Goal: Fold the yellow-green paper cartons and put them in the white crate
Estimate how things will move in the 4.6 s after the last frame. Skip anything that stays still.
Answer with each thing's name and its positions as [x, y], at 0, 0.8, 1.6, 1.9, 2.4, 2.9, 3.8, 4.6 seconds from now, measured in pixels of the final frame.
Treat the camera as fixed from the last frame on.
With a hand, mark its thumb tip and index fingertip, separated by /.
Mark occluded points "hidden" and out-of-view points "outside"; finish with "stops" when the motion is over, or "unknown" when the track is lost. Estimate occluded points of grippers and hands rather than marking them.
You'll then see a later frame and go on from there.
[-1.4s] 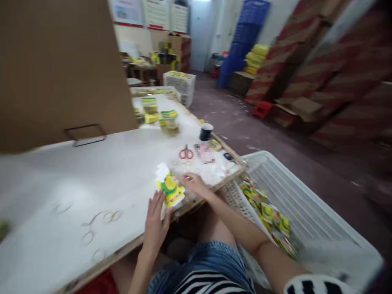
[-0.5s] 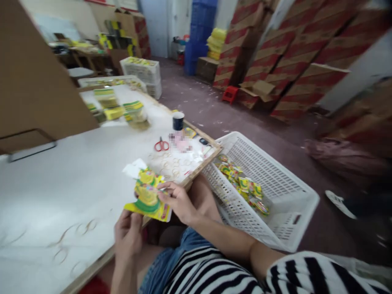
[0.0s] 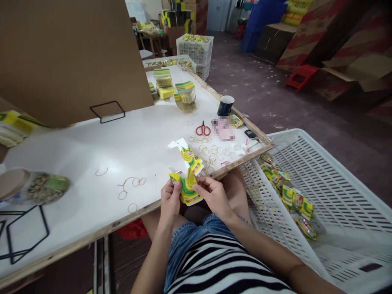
yellow-green paper carton: [188, 185] [199, 196] [199, 194] [209, 185] hidden hidden hidden hidden
yellow-green paper carton: [189, 157] [189, 157] [189, 157] [189, 157] [187, 162] [189, 175] [194, 186] [199, 189]
left hand: [181, 181]/[184, 178] [195, 199]/[187, 176] [196, 194]/[190, 177] [202, 186]/[199, 170] [196, 181]/[196, 170] [179, 178]/[185, 171] [193, 192]/[187, 172] [199, 192]/[194, 174]
right hand: [192, 186]/[192, 183] [202, 182]/[202, 185] [197, 184]/[195, 176] [216, 173]/[215, 166] [197, 162]/[199, 161] [196, 176]/[197, 171] [199, 186]/[197, 171] [201, 185]/[198, 173]

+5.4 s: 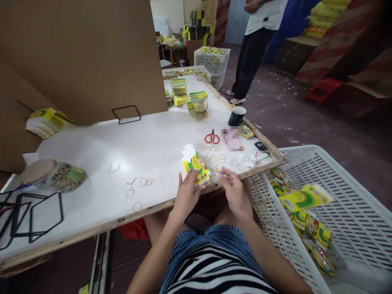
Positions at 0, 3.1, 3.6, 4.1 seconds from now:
yellow-green paper carton: [196, 167] hidden [203, 191] [197, 205]

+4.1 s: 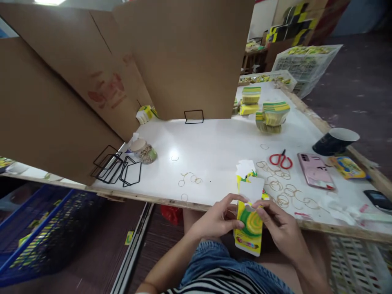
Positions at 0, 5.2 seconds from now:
left hand: [248, 229]/[248, 204] [278, 236]/[279, 204]

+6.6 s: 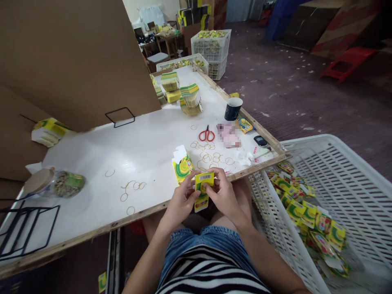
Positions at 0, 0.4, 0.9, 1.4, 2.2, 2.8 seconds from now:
yellow-green paper carton: [203, 189] [203, 188] [200, 187] [200, 188] [232, 175] hidden
left hand: [202, 191]/[200, 172] [201, 190]/[199, 171] [198, 189]/[198, 171] [197, 191]/[196, 172] [194, 185]/[189, 168] [180, 185]/[185, 180]
right hand: [205, 185]/[207, 173] [204, 185]/[204, 171] [204, 181]/[204, 173] [203, 182]/[203, 172] [246, 173]/[249, 167] [211, 176]/[206, 179]

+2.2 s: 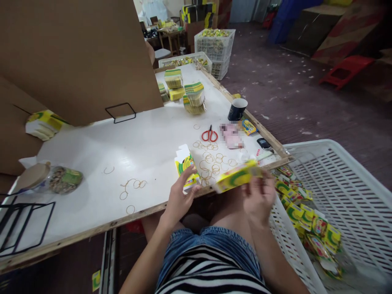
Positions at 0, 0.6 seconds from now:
left hand: [198, 186]/[194, 168] [184, 185]/[189, 180]
right hand: [254, 175]/[255, 169] [217, 177]/[211, 180]

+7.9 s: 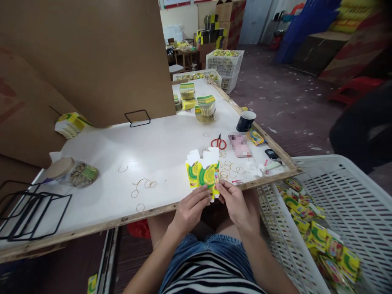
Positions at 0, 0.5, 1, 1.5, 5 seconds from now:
yellow-green paper carton: [209, 176] [198, 194] [198, 192] [202, 194] hidden
left hand: [205, 206]/[214, 202] [191, 195]/[203, 188] [196, 189]/[199, 185] [198, 196]/[193, 176] unknown
right hand: [215, 183]/[213, 187] [205, 192]/[206, 190] [202, 194]/[202, 196] [207, 195]/[208, 176] [193, 191]/[192, 174]

